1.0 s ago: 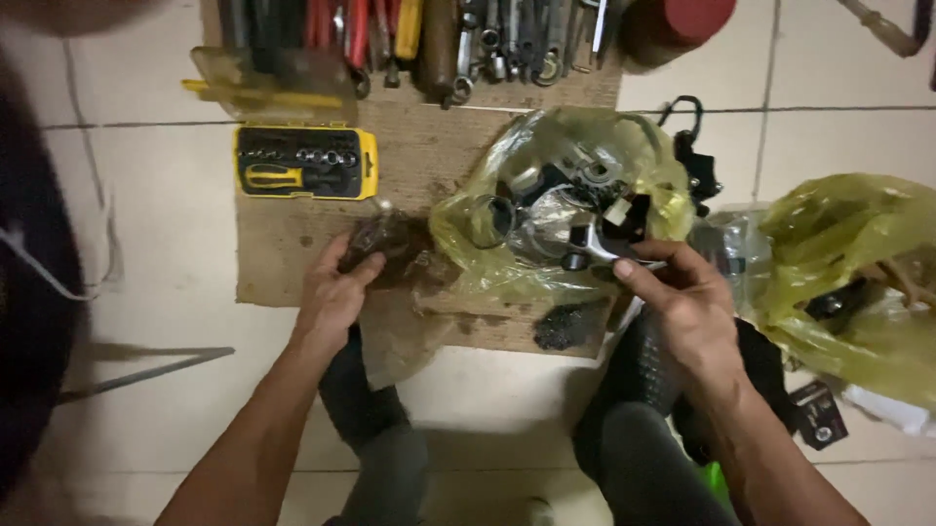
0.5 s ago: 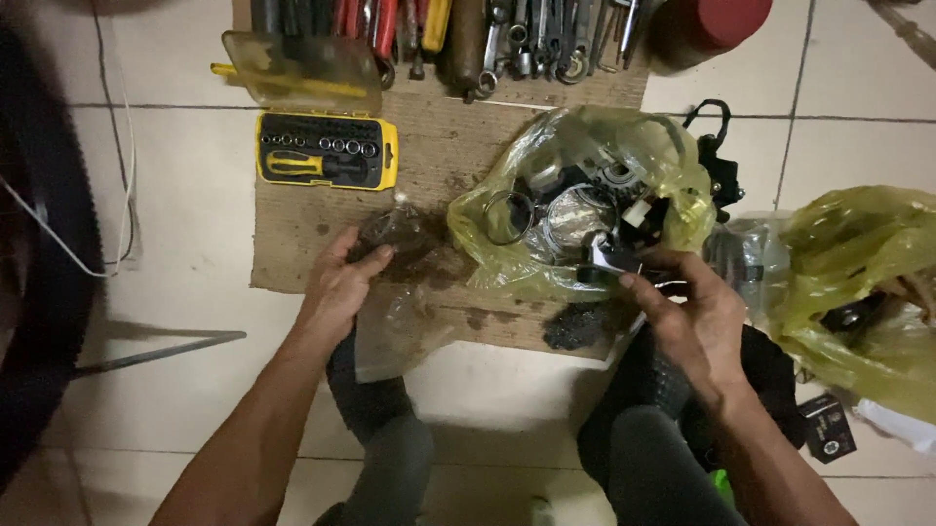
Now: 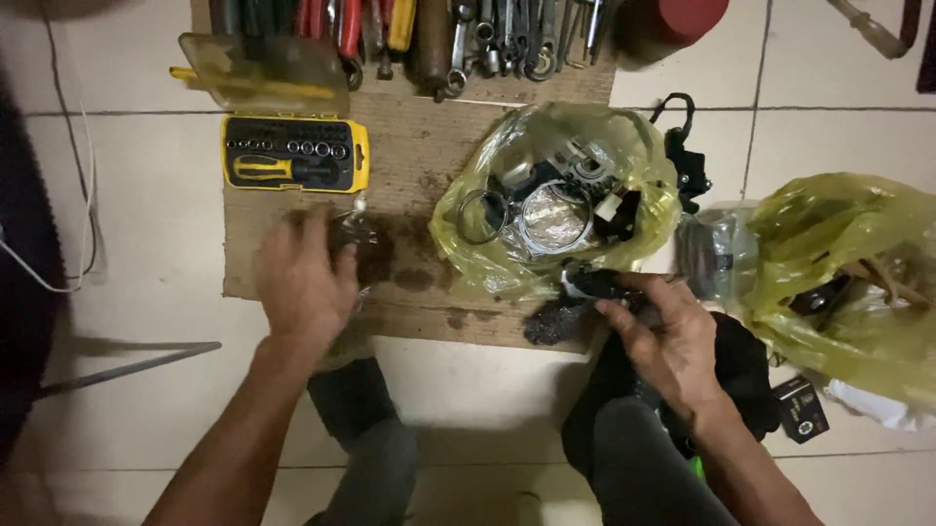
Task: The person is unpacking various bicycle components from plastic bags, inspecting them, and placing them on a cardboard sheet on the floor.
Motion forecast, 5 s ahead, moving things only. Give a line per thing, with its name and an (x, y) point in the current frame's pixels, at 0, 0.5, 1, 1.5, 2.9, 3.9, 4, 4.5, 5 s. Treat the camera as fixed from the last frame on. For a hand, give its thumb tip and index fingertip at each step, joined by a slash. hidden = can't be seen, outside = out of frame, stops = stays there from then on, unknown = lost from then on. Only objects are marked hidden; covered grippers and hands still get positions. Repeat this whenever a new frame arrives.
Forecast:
clear plastic bag with brown contents: (355, 263) (339, 275) stops
black and silver bicycle lever: (597, 283) (602, 278) (544, 258) (532, 264) (532, 264) (532, 264) (532, 264) hidden hidden
black gear shifter: hidden hidden hidden hidden (511, 223) (544, 200) (550, 194) (571, 216) (501, 258)
left hand: (352, 247)/(328, 207) (489, 304)/(505, 276) (491, 273)/(483, 262) (473, 246)/(453, 216) (472, 221)/(465, 198) (448, 226)/(449, 202) (447, 226)/(448, 204) (567, 264)/(535, 192) (526, 247)/(512, 236)
right hand: (606, 309)/(618, 285) (611, 305)/(631, 277) (561, 278)/(571, 269) (520, 216)/(545, 188) (554, 299)/(523, 229) (555, 227)/(558, 218) (571, 230)/(578, 219) (605, 247)/(611, 238) (628, 237)/(640, 216)

